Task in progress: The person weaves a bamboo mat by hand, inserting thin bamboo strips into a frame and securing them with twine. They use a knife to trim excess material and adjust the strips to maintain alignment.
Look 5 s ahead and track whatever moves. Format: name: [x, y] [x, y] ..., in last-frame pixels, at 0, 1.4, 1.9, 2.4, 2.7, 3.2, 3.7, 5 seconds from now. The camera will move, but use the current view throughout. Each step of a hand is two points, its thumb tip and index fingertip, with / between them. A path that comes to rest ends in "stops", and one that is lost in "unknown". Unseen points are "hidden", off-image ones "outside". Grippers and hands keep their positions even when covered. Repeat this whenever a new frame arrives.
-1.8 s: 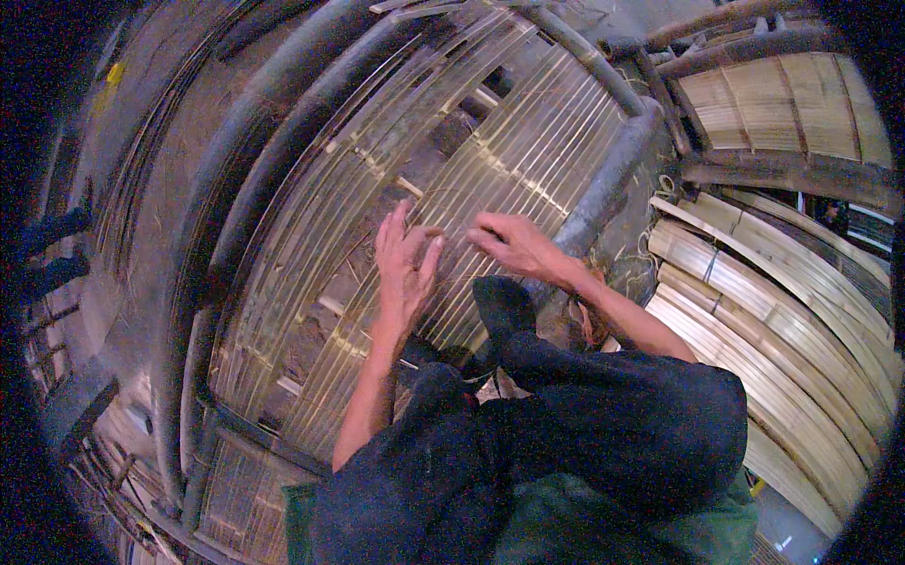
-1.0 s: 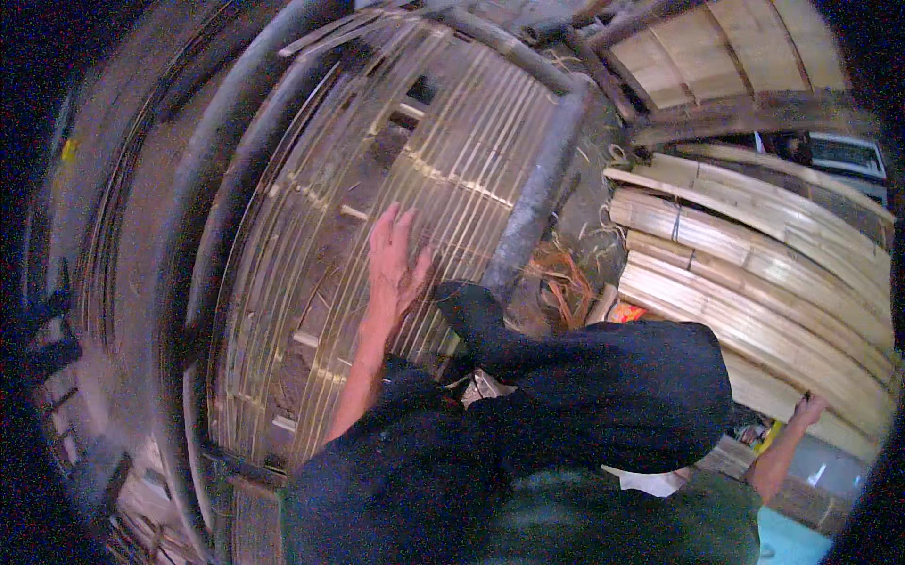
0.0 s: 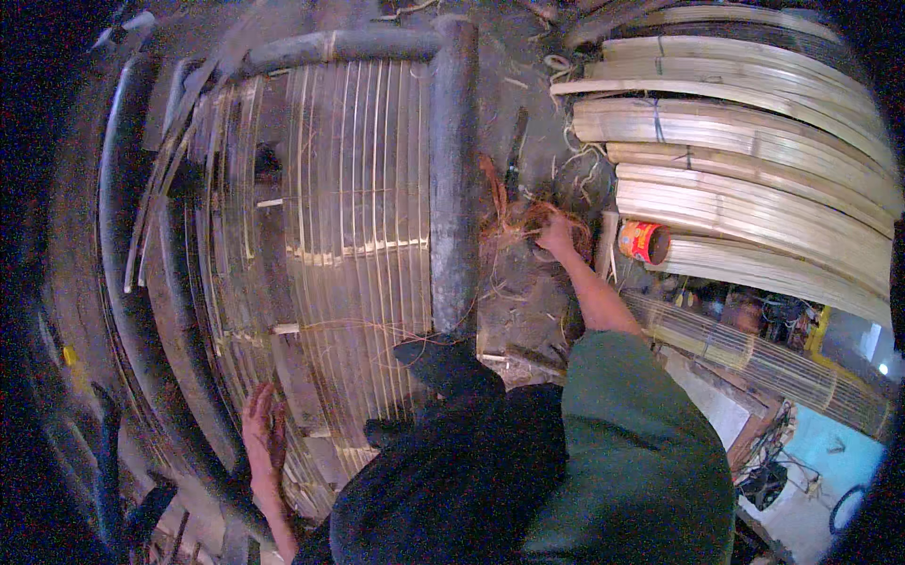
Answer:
thin orange twine strand: [410, 333] [185, 439] [233, 431] [269, 433] [279, 411] [290, 361] hidden [312, 380]
left hand: [275, 410]/[269, 390] [170, 505]/[174, 497] [201, 529]/[206, 517] [235, 455]/[253, 458] [264, 487]/[278, 489] [325, 537]/[331, 535] [369, 539]/[373, 539] [285, 424]/[301, 427]
right hand: [542, 221]/[545, 215] [242, 350]/[289, 320] [370, 219]/[402, 200] [274, 418]/[295, 394] [285, 266]/[322, 270] [276, 187]/[296, 196] [259, 88]/[271, 101] [328, 306]/[343, 304]

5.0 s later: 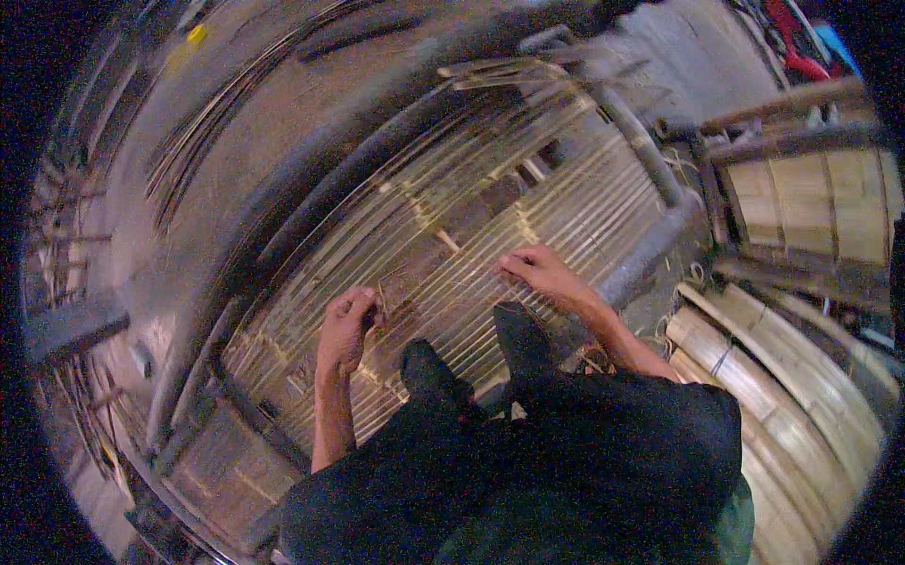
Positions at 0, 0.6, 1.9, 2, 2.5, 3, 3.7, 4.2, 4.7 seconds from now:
thin orange twine strand: [431, 290] [505, 288] [534, 298] [534, 298] [535, 296] [507, 253] [489, 269] [492, 282] [500, 282]
left hand: [372, 292]/[379, 307] [494, 258]/[496, 257] [531, 298]/[527, 304] [531, 298]/[528, 305] [537, 294]/[535, 299] [483, 197]/[495, 206] [489, 225]/[495, 231] [485, 247]/[492, 254] [498, 242]/[503, 248]
right hand: [503, 263]/[500, 273] [563, 269]/[561, 254] [543, 280]/[540, 280] [543, 280]/[540, 280] [544, 275]/[540, 275] [515, 283]/[491, 284] [653, 245]/[657, 233] [630, 207]/[627, 187] [622, 207]/[624, 201]

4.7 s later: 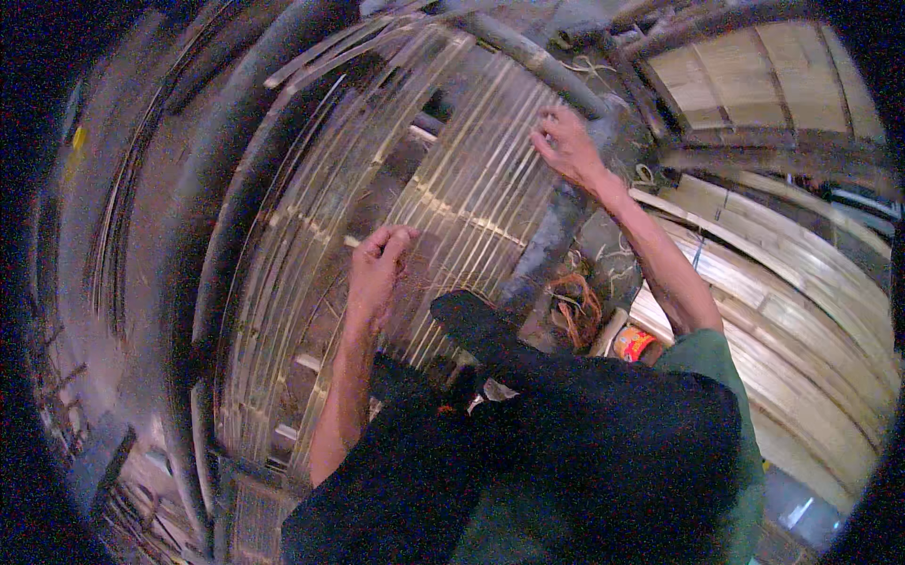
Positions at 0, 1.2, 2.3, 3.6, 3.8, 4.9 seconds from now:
thin orange twine strand: [424, 268] [396, 271] [380, 274] [395, 298] [386, 300] [344, 313]
left hand: [403, 232]/[412, 235] [328, 230]/[341, 223] [278, 249]/[294, 242] [341, 301]/[348, 314] [323, 302]/[333, 313] [277, 314]/[290, 324]
right hand: [536, 140]/[538, 133] [423, 271]/[418, 262] [484, 221]/[488, 210] [446, 241]/[445, 247] [448, 236]/[444, 235] [466, 224]/[491, 241]

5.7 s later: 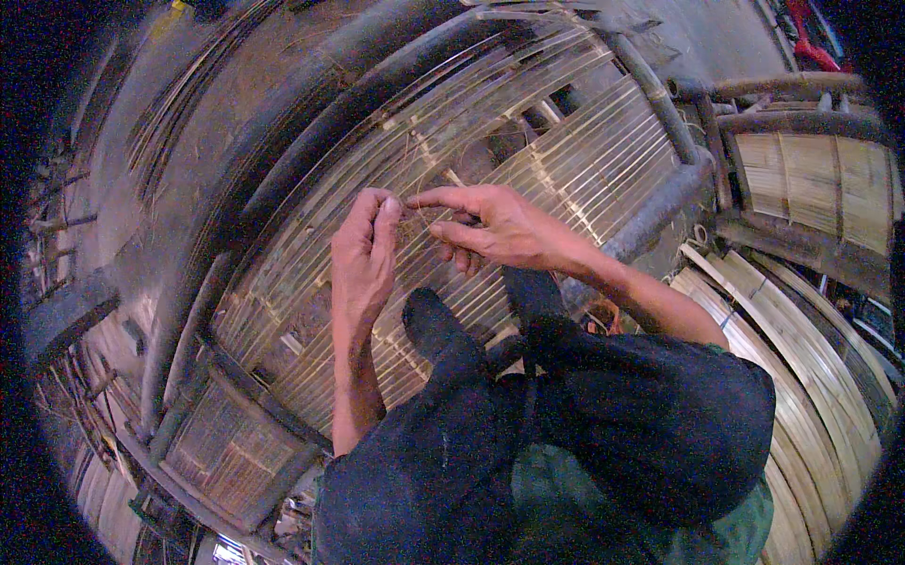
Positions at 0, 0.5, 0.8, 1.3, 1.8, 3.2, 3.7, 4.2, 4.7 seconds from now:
thin orange twine strand: [421, 205] [476, 200] [505, 185] [651, 100] [521, 240] [460, 242] stops
left hand: [392, 199]/[395, 213] [380, 175]/[361, 148] [577, 52]/outside [650, 100]/[601, 118] [507, 213]/[501, 174] [432, 220]/[424, 217] [432, 222]/[423, 222] [441, 175]/[446, 160] [498, 168]/[489, 163]
right hand: [437, 231]/[413, 207] [517, 168]/[536, 161] [847, 100]/[834, 87] unknown

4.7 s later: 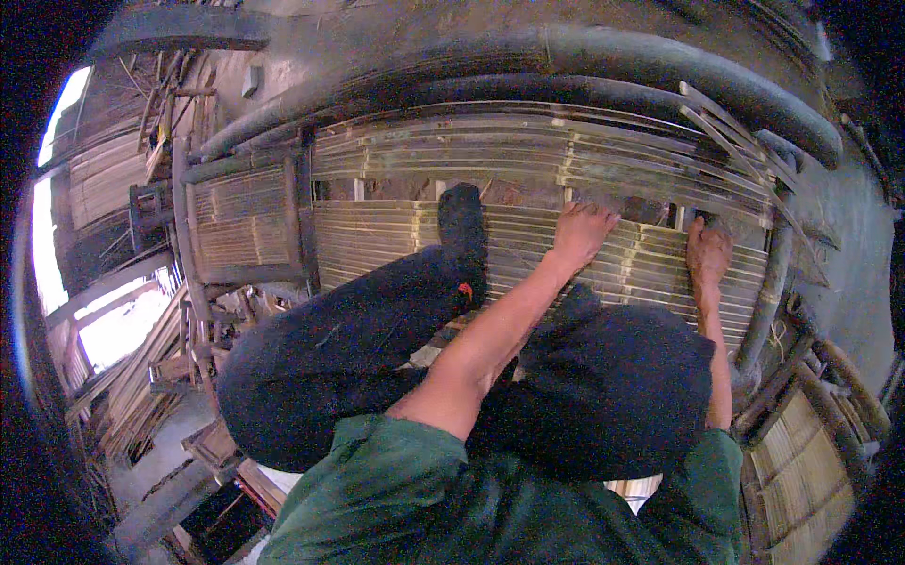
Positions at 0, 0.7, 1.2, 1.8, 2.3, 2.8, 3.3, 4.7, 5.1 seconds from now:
thin orange twine strand: [530, 247] [639, 235] [660, 259] [658, 223] [658, 222] [664, 226] [593, 258] [560, 262] [542, 262]
left hand: [610, 226]/[608, 215] [661, 234]/[648, 233] [670, 243]/[660, 230] [658, 213]/[652, 217] [668, 213]/[661, 216] [674, 210]/[679, 218] [805, 365]/[797, 349] [710, 200]/[699, 177] [473, 242]/[476, 232]
right hand: [699, 218]/[704, 232] [690, 263]/[704, 260] [684, 285]/[688, 281] [680, 228]/[684, 230] [676, 214]/[662, 229] [702, 251]/[708, 253] [699, 312]/[676, 308] [770, 267]/[764, 257] [658, 307]/[663, 301]

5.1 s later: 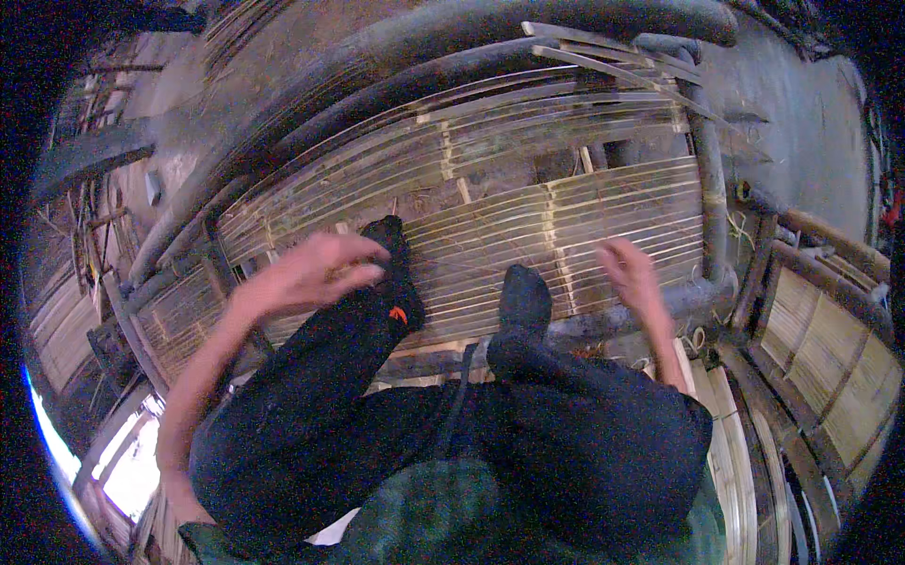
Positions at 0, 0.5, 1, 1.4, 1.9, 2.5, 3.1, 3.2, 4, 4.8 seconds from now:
thin orange twine strand: [474, 254] [470, 262] [503, 217] [506, 206] [524, 204] [551, 296] [472, 227] [472, 228] [490, 205] [477, 197]
left hand: [375, 273]/[377, 260] [423, 399]/[442, 374] [476, 204]/[469, 200] [480, 202]/[468, 194] [465, 230]/[454, 202] [411, 316]/[411, 306] [328, 395]/[325, 395] [326, 396]/[323, 397] [475, 196]/[465, 201] [472, 193]/[472, 196]
right hand: [600, 256]/[604, 247] [484, 217]/[494, 215] [535, 230]/[545, 229] [663, 134]/[657, 98] [661, 151]/[661, 123] [796, 279]/[794, 262] [499, 216]/[500, 202] [498, 215]/[500, 203] [667, 171]/[673, 135] [460, 183]/[471, 216]

